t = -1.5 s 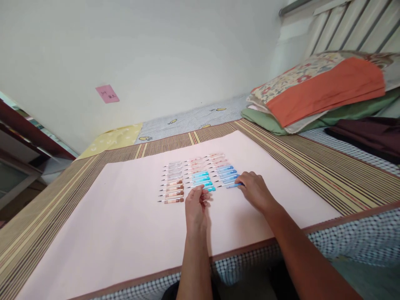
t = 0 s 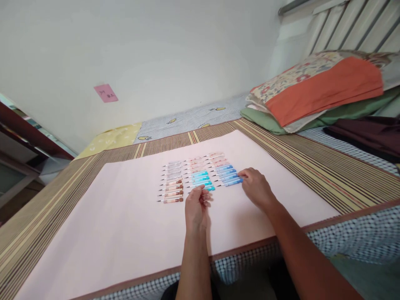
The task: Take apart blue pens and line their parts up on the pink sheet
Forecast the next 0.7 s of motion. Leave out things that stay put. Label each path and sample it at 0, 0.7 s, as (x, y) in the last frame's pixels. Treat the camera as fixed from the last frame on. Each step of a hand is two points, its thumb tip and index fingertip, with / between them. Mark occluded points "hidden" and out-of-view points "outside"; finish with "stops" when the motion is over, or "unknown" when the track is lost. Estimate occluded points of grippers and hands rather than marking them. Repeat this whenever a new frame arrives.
left hand: (203, 186)/(204, 186) (197, 182)/(195, 198)
right hand: (246, 180)/(239, 176) (250, 172)/(248, 168)

